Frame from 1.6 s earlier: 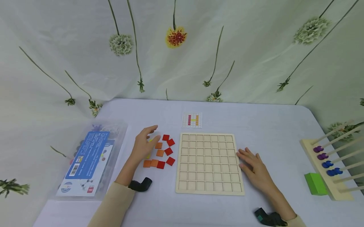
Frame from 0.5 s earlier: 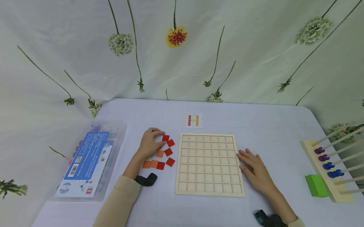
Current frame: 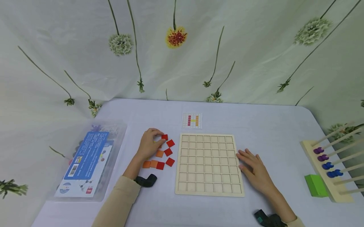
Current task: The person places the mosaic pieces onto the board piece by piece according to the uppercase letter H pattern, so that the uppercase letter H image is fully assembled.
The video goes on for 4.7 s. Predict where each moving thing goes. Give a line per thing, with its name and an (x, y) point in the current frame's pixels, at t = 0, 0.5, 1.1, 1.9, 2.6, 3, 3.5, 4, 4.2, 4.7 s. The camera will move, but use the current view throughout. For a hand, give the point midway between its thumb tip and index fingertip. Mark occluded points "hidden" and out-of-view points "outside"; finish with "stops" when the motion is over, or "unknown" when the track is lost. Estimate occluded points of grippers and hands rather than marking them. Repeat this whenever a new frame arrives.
red square mosaic tile: (164, 137) (169, 134) (197, 138) (200, 145) stops
left hand: (157, 137) (162, 134) (189, 138) (192, 144) (177, 135) (165, 138) (164, 142) stops

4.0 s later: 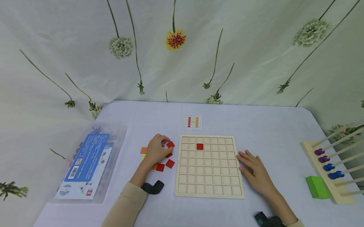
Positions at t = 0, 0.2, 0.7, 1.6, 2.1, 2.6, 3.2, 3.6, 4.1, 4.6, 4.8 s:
red square mosaic tile: (171, 145) (171, 145) (170, 143) (196, 145) (201, 152) stops
left hand: (164, 145) (164, 145) (164, 143) (190, 146) (195, 153) (194, 153) (194, 153) (188, 149) (159, 149) (160, 153) (160, 154)

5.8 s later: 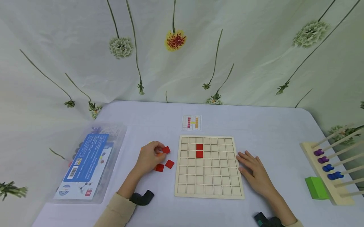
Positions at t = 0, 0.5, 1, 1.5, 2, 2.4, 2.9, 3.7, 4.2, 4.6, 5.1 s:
red square mosaic tile: (166, 150) (183, 150) (197, 158) (200, 161) stops
left hand: (158, 151) (174, 151) (189, 159) (192, 161) (192, 161) (178, 156) (160, 161) (162, 164) (162, 164) (161, 164) (161, 160)

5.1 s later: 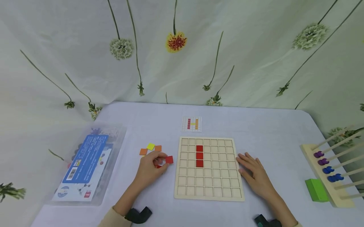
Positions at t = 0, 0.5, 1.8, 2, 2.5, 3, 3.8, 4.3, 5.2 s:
red square mosaic tile: (169, 160) (185, 163) (200, 172) stops
red square mosaic tile: (158, 166) (158, 166) (158, 166) (158, 166) (158, 166) (158, 166) (160, 169) (160, 170) (188, 170)
left hand: (161, 161) (177, 164) (192, 172) (191, 170) (167, 164) (152, 167) (153, 169) (153, 170) (181, 171)

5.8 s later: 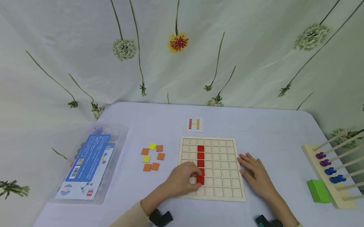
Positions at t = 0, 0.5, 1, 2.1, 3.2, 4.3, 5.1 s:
yellow square mosaic tile: (146, 159) (146, 159) (146, 159) (147, 159) (147, 159) (146, 160) (156, 151)
left hand: (193, 180) (194, 181) (179, 170) (140, 159) (139, 160) (139, 160) (151, 152)

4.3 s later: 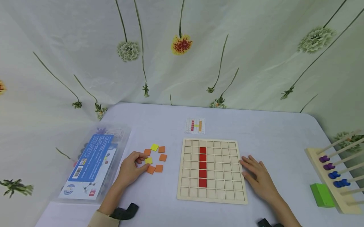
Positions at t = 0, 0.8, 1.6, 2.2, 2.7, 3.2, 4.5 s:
yellow square mosaic tile: (148, 161) (159, 152) (211, 164) stops
left hand: (141, 161) (153, 153) (204, 164) (204, 166) (203, 162) (160, 142) (148, 147)

